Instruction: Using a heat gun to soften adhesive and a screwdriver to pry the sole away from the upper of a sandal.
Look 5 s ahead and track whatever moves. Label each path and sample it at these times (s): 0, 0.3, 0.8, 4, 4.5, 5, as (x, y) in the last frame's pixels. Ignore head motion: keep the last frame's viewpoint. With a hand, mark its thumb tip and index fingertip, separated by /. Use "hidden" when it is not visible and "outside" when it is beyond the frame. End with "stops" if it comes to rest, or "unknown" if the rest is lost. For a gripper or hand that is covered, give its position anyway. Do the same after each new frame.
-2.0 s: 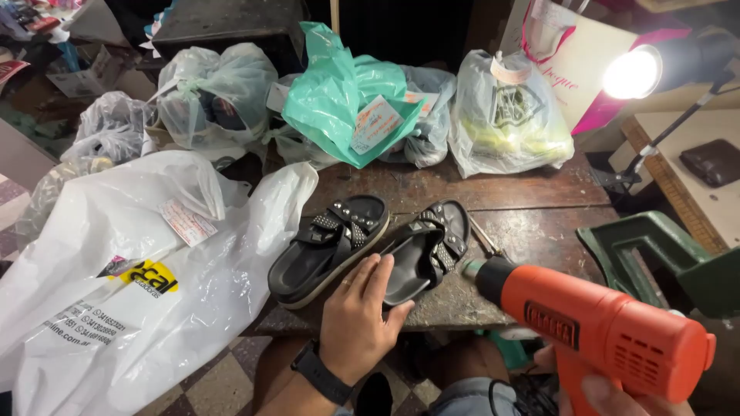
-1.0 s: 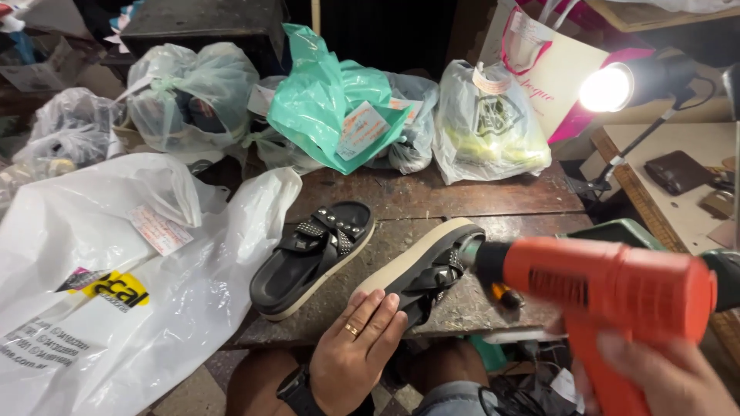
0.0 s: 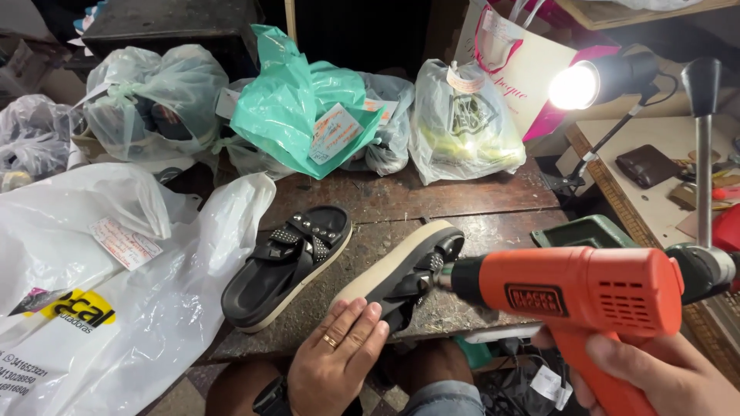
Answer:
black studded sandal: (395, 281) (381, 278) (369, 279) hidden hidden (409, 262)
orange heat gun: (572, 291) (571, 262) (657, 264) (484, 193) stops
left hand: (375, 337)/(387, 325) (373, 334)/(357, 305) (355, 331)/(323, 296) unknown
right hand: (587, 305)/(549, 303) (578, 299)/(541, 298) (694, 318)/(602, 267) outside outside outside

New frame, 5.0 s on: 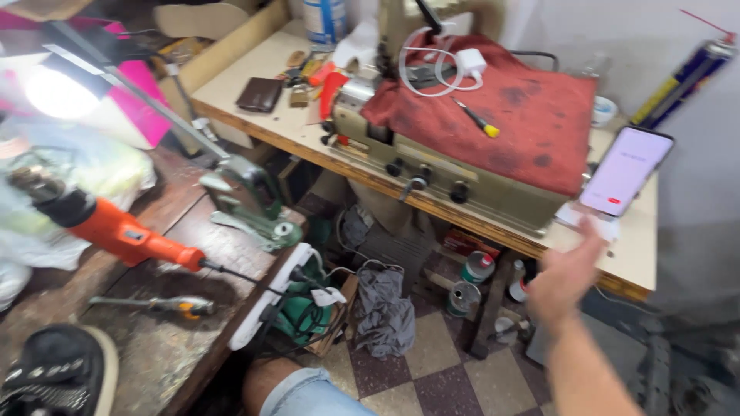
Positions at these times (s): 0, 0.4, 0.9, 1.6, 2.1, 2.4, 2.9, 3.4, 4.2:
black studded sandal: (55, 381) (121, 381) (60, 406) (113, 402) (112, 393) stops
screwdriver with black and orange handle: (156, 304) (168, 299) (184, 294) (231, 318) (262, 319) (254, 312) (231, 328) (252, 335) (223, 332)
left hand: (139, 399)/(95, 348) (146, 397)/(89, 366) (110, 396)/(6, 368) (168, 400)/(160, 321) (154, 415)/(136, 336) (156, 410)/(138, 336) (163, 406)/(135, 338) (157, 407)/(135, 338) (158, 402)/(135, 336)
right hand: (557, 253)/(586, 222) (215, 326)/(200, 307) (193, 304)/(181, 294) (257, 338)/(224, 320) (296, 313)/(254, 322) (285, 300)/(247, 309) (256, 311)/(227, 327) (296, 328)/(241, 343) (249, 319)/(214, 340)

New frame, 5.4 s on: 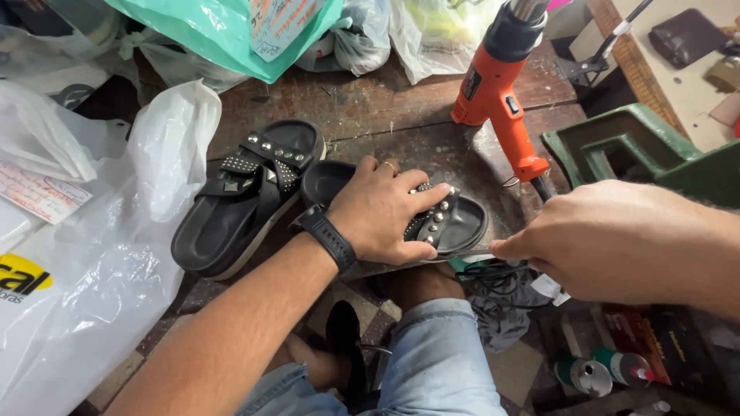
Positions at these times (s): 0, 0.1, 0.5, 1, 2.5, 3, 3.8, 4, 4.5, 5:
black studded sandal: (407, 213) (406, 213) (405, 216) (390, 214) (336, 225) (307, 217) (301, 207) (300, 204) (323, 208) (303, 206)
screwdriver with black and orange handle: (503, 248) (510, 248) (473, 303) (525, 292) (408, 239) (394, 208) (392, 196) (401, 185) (404, 215) (397, 191)
left hand: (433, 254)/(445, 187) (434, 254)/(445, 187) (430, 257)/(444, 190) (439, 242)/(422, 167) (346, 163)/(350, 128) (294, 166)/(316, 137) (299, 149)/(316, 123) (301, 144)/(323, 124) (350, 132)/(358, 119) (309, 135)/(330, 121)
right hand: (560, 246)/(497, 249) (578, 264)/(496, 246) (481, 342)/(476, 297) (535, 333)/(522, 279) (433, 287)/(412, 235) (424, 277)/(392, 207) (433, 242)/(386, 195) (466, 212)/(396, 180) (418, 267)/(408, 211) (428, 230)/(386, 186)

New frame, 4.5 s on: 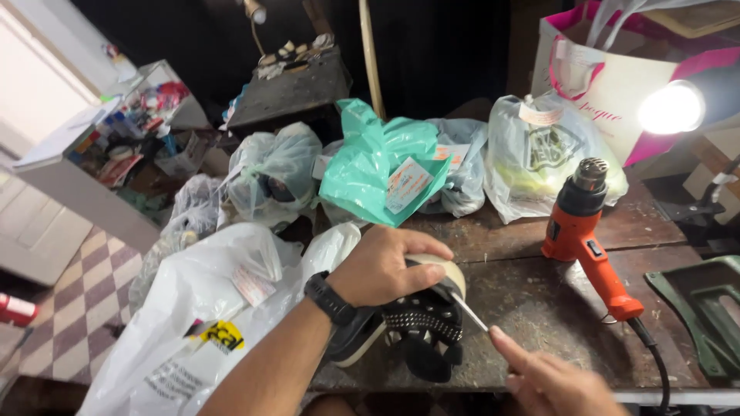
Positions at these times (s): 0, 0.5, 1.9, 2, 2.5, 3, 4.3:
black studded sandal: (422, 317) (409, 313) (471, 325) (468, 329) (483, 318) (484, 318) (443, 338)
screwdriver with black and orange handle: (493, 335) (472, 306) outside (645, 405) (577, 393) (572, 391) (578, 332)
left hand: (442, 269)/(451, 258) (417, 268)/(432, 258) (490, 380)/(485, 281) (470, 371)/(467, 281) (458, 318)/(454, 285) (463, 378)/(524, 340) (437, 347)/(430, 288)
right hand: (507, 388)/(495, 331) (508, 350)/(472, 307) outside outside/(658, 413) outside/(588, 400) outside/(573, 395) (583, 368)/(569, 321)

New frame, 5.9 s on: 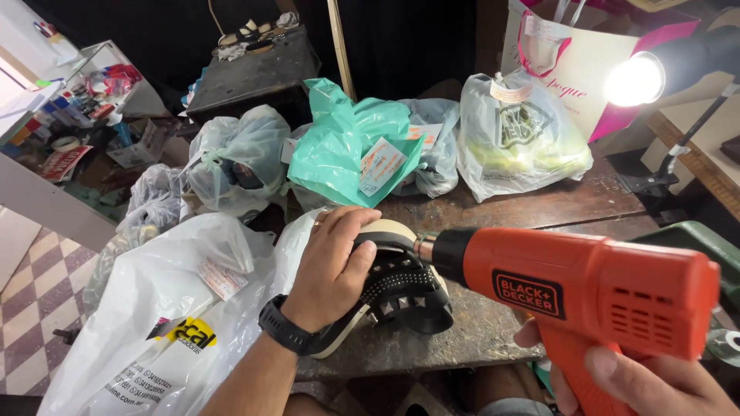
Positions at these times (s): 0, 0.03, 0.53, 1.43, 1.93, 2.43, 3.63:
black studded sandal: (400, 277) (400, 278) (396, 278) (402, 278) (405, 281) (404, 275) (414, 257)
orange heat gun: (569, 283) (564, 285) (578, 304) (575, 341) (580, 309) (565, 327) (573, 328)
left hand: (368, 246)/(378, 216) (367, 246)/(377, 217) (362, 244)/(376, 213) (370, 239)/(386, 211) (377, 246)/(389, 201) (374, 240)/(384, 198) (403, 256)/(376, 203)
right hand: (596, 359)/(545, 301) (598, 357)/(544, 302) (604, 369)/(550, 333) (605, 395)/(549, 376) (611, 375)/(552, 327) (587, 380)/(537, 351) (592, 392)/(547, 343)

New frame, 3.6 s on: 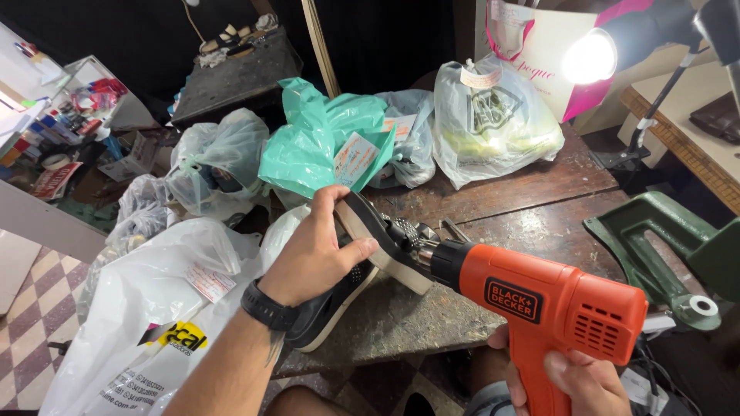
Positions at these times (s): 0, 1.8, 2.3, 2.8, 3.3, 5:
black studded sandal: (385, 243) (388, 245) (394, 257) (390, 250) (383, 255) (414, 252)
orange heat gun: (538, 298) hidden hidden hidden (555, 295) hidden
left hand: (372, 242)/(346, 194) (371, 244)/(362, 182) (372, 240)/(389, 207) (359, 211)/(372, 204) (345, 219)/(363, 216) (414, 249)/(380, 186)

